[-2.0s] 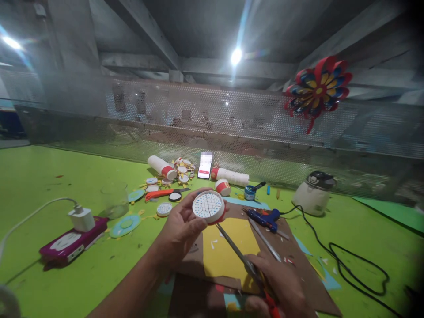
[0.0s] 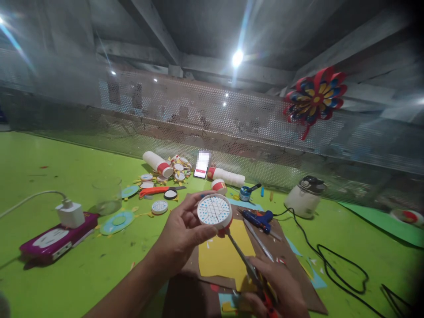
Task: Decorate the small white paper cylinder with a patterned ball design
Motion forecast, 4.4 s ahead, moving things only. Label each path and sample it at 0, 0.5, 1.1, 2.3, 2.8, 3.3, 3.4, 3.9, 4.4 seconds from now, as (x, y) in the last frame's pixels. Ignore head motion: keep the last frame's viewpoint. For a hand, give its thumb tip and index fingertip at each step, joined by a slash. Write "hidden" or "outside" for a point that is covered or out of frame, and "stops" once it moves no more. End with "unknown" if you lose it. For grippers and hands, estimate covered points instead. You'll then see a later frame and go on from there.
left hand: (219, 231)/(217, 196) (219, 222)/(214, 194) (219, 222)/(216, 194) (218, 223)/(216, 196) (219, 221)/(218, 196) (218, 222)/(219, 196) (219, 223)/(219, 195) (219, 220)/(220, 195) (221, 217)/(219, 195)
right hand: (250, 295)/(246, 265) (251, 275)/(245, 263) (252, 279)/(243, 261) (252, 282)/(242, 262) (248, 284)/(241, 263) (250, 285)/(242, 264) (251, 285)/(242, 264) (245, 285)/(238, 266) (236, 280)/(236, 275)

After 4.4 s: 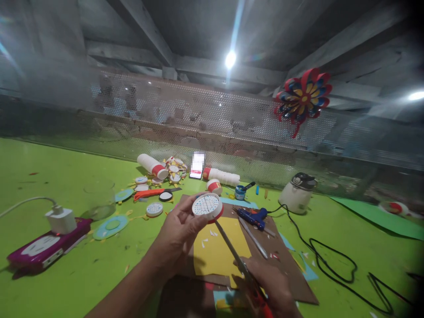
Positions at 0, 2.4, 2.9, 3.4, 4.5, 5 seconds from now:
white and red paper cup base with dotted pattern: (207, 208) (204, 216) stops
left hand: (210, 215)/(211, 194) (202, 232)/(210, 195) (202, 229)/(211, 193) (202, 225)/(210, 194) (201, 223)/(210, 194) (205, 226)/(211, 195)
right hand: (230, 276)/(230, 272) (239, 287)/(233, 290) unknown

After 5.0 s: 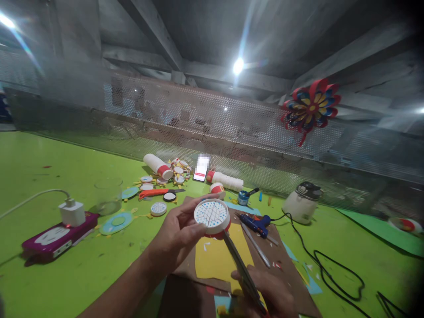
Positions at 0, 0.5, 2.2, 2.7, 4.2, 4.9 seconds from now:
left hand: (212, 228)/(218, 198) (211, 227)/(217, 198) (209, 222)/(218, 197) (206, 226)/(217, 202) (218, 230)/(216, 200) (223, 236)/(219, 202)

